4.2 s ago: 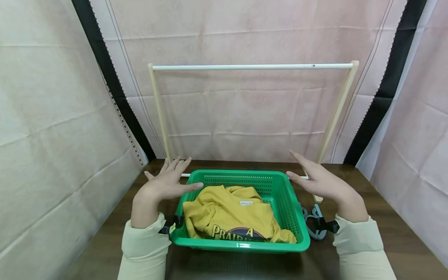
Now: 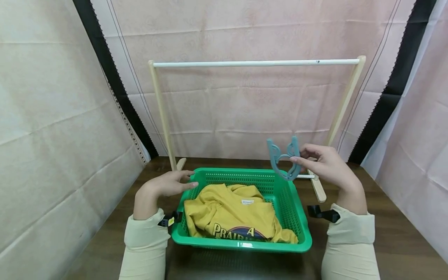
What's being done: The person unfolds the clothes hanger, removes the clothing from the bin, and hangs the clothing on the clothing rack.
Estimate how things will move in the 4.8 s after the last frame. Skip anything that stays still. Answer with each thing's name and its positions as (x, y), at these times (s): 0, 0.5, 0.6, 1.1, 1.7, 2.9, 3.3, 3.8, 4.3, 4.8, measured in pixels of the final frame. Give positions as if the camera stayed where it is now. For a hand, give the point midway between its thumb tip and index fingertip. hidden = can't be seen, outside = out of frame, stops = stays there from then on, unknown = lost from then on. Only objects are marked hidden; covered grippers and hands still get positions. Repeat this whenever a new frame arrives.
light blue folding clothes hanger: (288, 177) (277, 184) (278, 184) (275, 184) (271, 186) (251, 192) (246, 195) (247, 197) (246, 199) (245, 202)
right hand: (293, 160) (282, 166) (284, 167) (281, 167) (277, 168) (258, 176) (253, 180) (252, 181) (253, 182) (253, 185)

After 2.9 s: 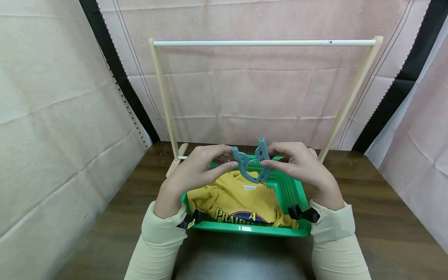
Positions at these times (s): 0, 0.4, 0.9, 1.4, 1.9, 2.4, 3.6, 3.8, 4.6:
light blue folding clothes hanger: (255, 180) (250, 183) (250, 185) (250, 187) (249, 189) (248, 192) (249, 189) stops
left hand: (234, 163) (235, 166) (235, 167) (236, 167) (237, 171) (236, 171) (229, 172) stops
right hand: (262, 164) (257, 168) (256, 169) (257, 170) (257, 173) (254, 175) (259, 172) (261, 171) (263, 170)

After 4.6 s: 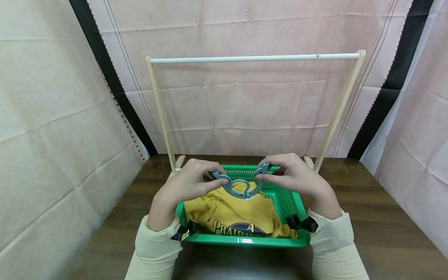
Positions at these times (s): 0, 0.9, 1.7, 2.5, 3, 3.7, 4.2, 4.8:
light blue folding clothes hanger: (244, 196) (243, 193) (247, 192) (242, 190) (239, 188) (239, 185) (243, 188) (243, 188)
right hand: (257, 178) (265, 175) (267, 176) (271, 176) (272, 177) (272, 181) (256, 188) (245, 185)

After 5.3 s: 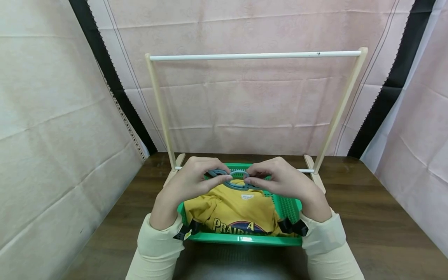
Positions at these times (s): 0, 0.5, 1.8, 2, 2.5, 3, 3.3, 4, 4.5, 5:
light blue folding clothes hanger: (246, 187) (252, 183) (256, 182) (256, 182) (256, 179) (257, 177) (257, 176) (263, 169) (253, 181) (257, 179)
left hand: (228, 179) (226, 179) (226, 196) (226, 196) (226, 189) (226, 189) (225, 186) (221, 176) (228, 180) (222, 177)
right hand: (246, 184) (254, 178) (260, 174) (261, 175) (261, 173) (262, 171) (262, 170) (267, 166) (256, 176) (260, 173)

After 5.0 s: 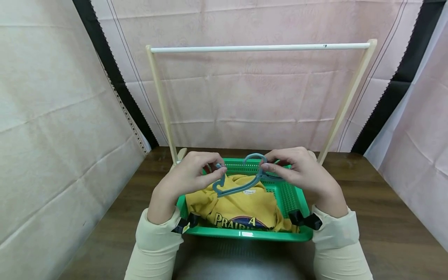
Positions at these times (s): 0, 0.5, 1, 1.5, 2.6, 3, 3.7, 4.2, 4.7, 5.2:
light blue folding clothes hanger: (259, 175) (271, 167) (273, 162) (278, 156) (257, 162) (252, 159) (246, 154) (243, 155) stops
left hand: (223, 173) (217, 166) (212, 163) (212, 165) (232, 175) (229, 173) (224, 170) (225, 173) stops
right hand: (263, 169) (273, 162) (277, 158) (285, 148) (260, 157) (265, 159) (272, 165) (272, 167) (273, 165) (276, 162)

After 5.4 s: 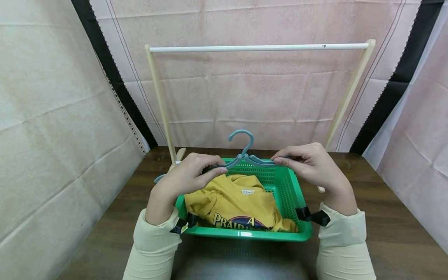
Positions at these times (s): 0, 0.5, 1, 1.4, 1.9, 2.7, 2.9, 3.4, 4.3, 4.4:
light blue folding clothes hanger: (242, 157) (241, 157) (236, 153) (234, 149) (230, 147) (240, 156) (242, 158) (240, 155) (238, 150) (238, 149)
left hand: (223, 174) (222, 173) (218, 169) (216, 167) (213, 165) (221, 171) (223, 173) (221, 171) (220, 166) (220, 166)
right hand: (275, 162) (283, 160) (293, 157) (299, 155) (299, 155) (277, 157) (273, 158) (275, 158) (279, 158) (279, 158)

